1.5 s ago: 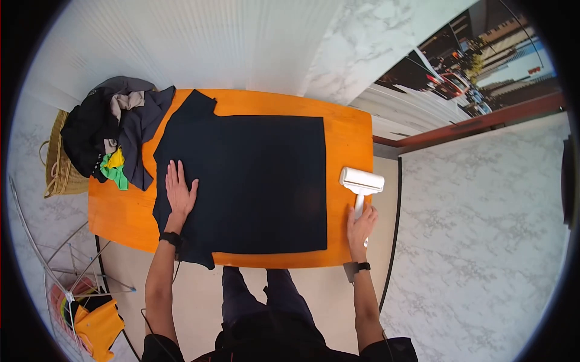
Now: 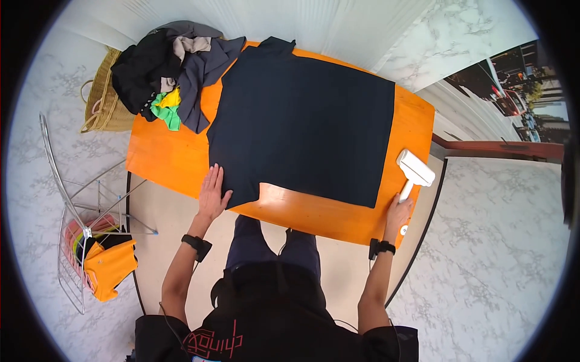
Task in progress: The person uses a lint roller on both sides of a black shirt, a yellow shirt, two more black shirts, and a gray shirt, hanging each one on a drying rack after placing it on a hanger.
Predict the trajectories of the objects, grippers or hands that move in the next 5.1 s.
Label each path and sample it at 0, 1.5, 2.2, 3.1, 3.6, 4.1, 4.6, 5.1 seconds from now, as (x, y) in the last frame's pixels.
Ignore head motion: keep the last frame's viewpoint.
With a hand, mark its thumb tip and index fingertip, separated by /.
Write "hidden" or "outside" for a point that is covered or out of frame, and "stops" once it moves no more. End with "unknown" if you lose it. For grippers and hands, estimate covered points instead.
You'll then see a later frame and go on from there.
white lint roller: (414, 172) (229, 213) (239, 207) (405, 191) stops
left hand: (229, 190)/(220, 166) (201, 201)/(210, 185) (208, 210)/(211, 193) (223, 162)/(217, 162) (230, 164)/(225, 157) (215, 152)/(215, 145) (235, 107)/(243, 85) (217, 123)/(219, 113)
right hand: (398, 194)/(408, 199) (231, 246)/(242, 250) (261, 233)/(270, 230) (386, 210)/(391, 217) (216, 148)/(227, 137) (231, 143)/(233, 139) (205, 140)/(209, 141) (190, 196)/(197, 200)

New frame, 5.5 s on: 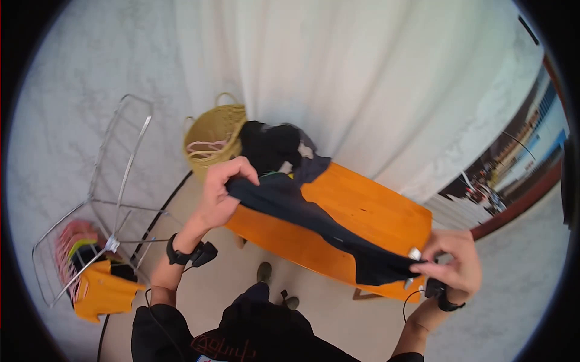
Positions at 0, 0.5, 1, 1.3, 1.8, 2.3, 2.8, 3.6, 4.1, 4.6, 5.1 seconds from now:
navy-black T-shirt with small chest print: (317, 222) (191, 255) (151, 233) (143, 215) (164, 194) (167, 199) (158, 196) (164, 193) (184, 194) (222, 231) (227, 221)
pink hanger: hidden hidden hidden hidden (208, 141) (211, 152) (212, 116) (212, 183) (366, 185) (241, 170) (264, 194)
left hand: (246, 190)/(251, 183) (106, 258)/(107, 238) (142, 227)/(137, 217) (139, 226)/(136, 217) (146, 201)/(144, 194) (147, 203)/(146, 198) (146, 199)/(144, 193) (139, 157)/(131, 145) (167, 136)/(155, 126) (170, 136)/(153, 134) (180, 170)/(164, 167)
right hand: (411, 268)/(426, 258) (228, 221)/(234, 209) (203, 140)/(206, 146) (210, 141)/(216, 147) (213, 136)/(217, 141) (218, 143)/(215, 148) (214, 111)/(216, 116) (235, 186)/(237, 193) (389, 188)/(355, 222) (307, 178)/(291, 201) (315, 189)/(305, 205)

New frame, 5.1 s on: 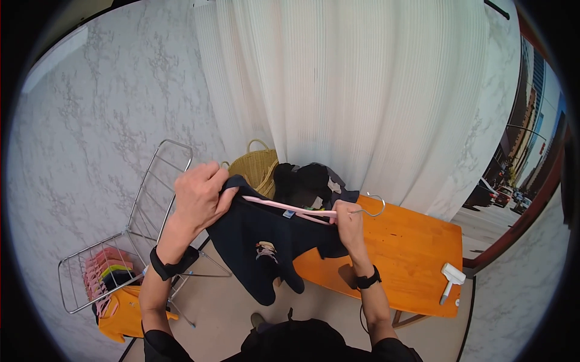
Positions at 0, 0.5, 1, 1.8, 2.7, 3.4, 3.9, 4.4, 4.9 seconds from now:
navy-black T-shirt with small chest print: (267, 243) (265, 246) (255, 250) (255, 253) (260, 258) (257, 244) (257, 249) (250, 256) (246, 258)
pink hanger: (299, 211) (285, 210) (269, 206) (261, 211) (265, 220) (228, 200) (247, 206) (246, 208) (233, 215)
left hand: (234, 187)/(222, 184) (236, 205)/(223, 201) (226, 222)/(211, 209) (221, 221)/(211, 220) (220, 236)/(206, 238) (177, 220)/(170, 229) (192, 225)/(180, 232) (180, 232)/(176, 240) (167, 235)/(167, 234)
right hand: (339, 203)/(333, 218) (312, 190)/(315, 211) (295, 179)/(303, 202) (278, 180)/(288, 204) (293, 210)/(287, 191) (351, 203)/(354, 203) (309, 210)/(314, 215) (310, 213)/(317, 221) (295, 229)/(301, 232)

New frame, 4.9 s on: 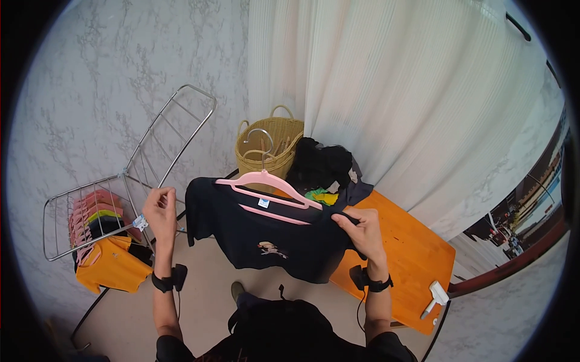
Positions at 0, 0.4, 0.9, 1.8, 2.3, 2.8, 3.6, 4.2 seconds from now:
navy-black T-shirt with small chest print: (270, 237) (246, 239) (208, 269) (216, 222) (241, 288) (220, 293) (137, 322) (131, 287)
pink hanger: (266, 186) (220, 211) (170, 243) (187, 225) (162, 245) (159, 283) (89, 289) (82, 269)
left hand: (176, 193)/(177, 191) (232, 214)/(238, 219) (173, 253)/(179, 265) (190, 243)/(187, 242) (177, 261)/(174, 250) (154, 279)/(149, 277) (84, 289)/(84, 294) (76, 269)/(78, 272)
right hand: (333, 217)/(337, 221) (262, 260)/(264, 252) (241, 268)/(243, 259) (177, 228)/(179, 216) (156, 233)/(163, 235) (136, 252)/(149, 255) (128, 278)/(132, 278) (74, 245)/(74, 242)

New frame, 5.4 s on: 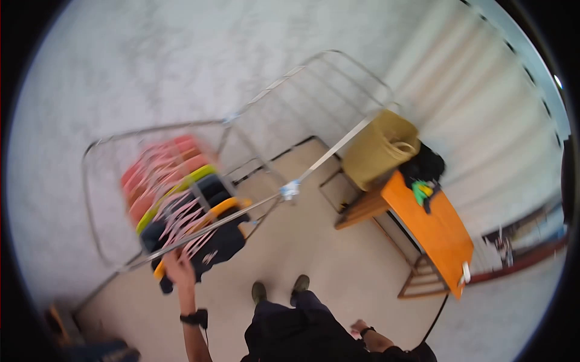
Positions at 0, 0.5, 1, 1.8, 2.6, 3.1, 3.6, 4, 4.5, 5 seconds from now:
black T-shirt with white number 7: (423, 166) (423, 166) (423, 166) (425, 166) (480, 158) (486, 190) (483, 208) (486, 214) (492, 217) (455, 231)
left hand: (183, 253)/(177, 247) (325, 242)/(322, 244) (387, 208)/(386, 206) (425, 157)/(418, 162) (493, 121)/(489, 125) (492, 143)/(489, 148) (501, 170)/(495, 172) (502, 180)/(496, 182) (513, 182)/(508, 187) (476, 183)/(477, 182)
right hand: (346, 323)/(347, 326) (354, 312)/(351, 316) (392, 266)/(389, 268) (435, 208)/(434, 209) (504, 165)/(501, 169) (510, 184)/(510, 191) (504, 216)/(502, 217) (511, 221)/(508, 224) (516, 229)/(515, 235) (489, 217)/(489, 222)

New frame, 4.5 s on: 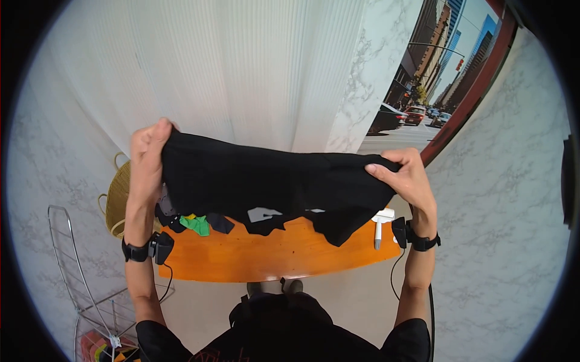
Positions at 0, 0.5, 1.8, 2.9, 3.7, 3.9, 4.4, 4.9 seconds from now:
white lint roller: (382, 219) (382, 219) (382, 219) (382, 219) (380, 204) (355, 186) (348, 181) (342, 211)
black T-shirt with white number 7: (276, 186) (285, 211) (293, 238) (300, 238) stops
left hand: (164, 118)/(177, 142) (232, 135)/(239, 125) (259, 251)/(250, 235) (225, 222)/(217, 211) (265, 201)/(258, 185) (273, 192)/(269, 179) unknown
right hand: (365, 166)/(380, 173) (316, 144)/(328, 147) (346, 184)/(348, 178) (301, 182)/(304, 174) (374, 219)/(380, 223) (355, 201)/(361, 204) (357, 193)/(361, 188) (353, 223)/(357, 215)

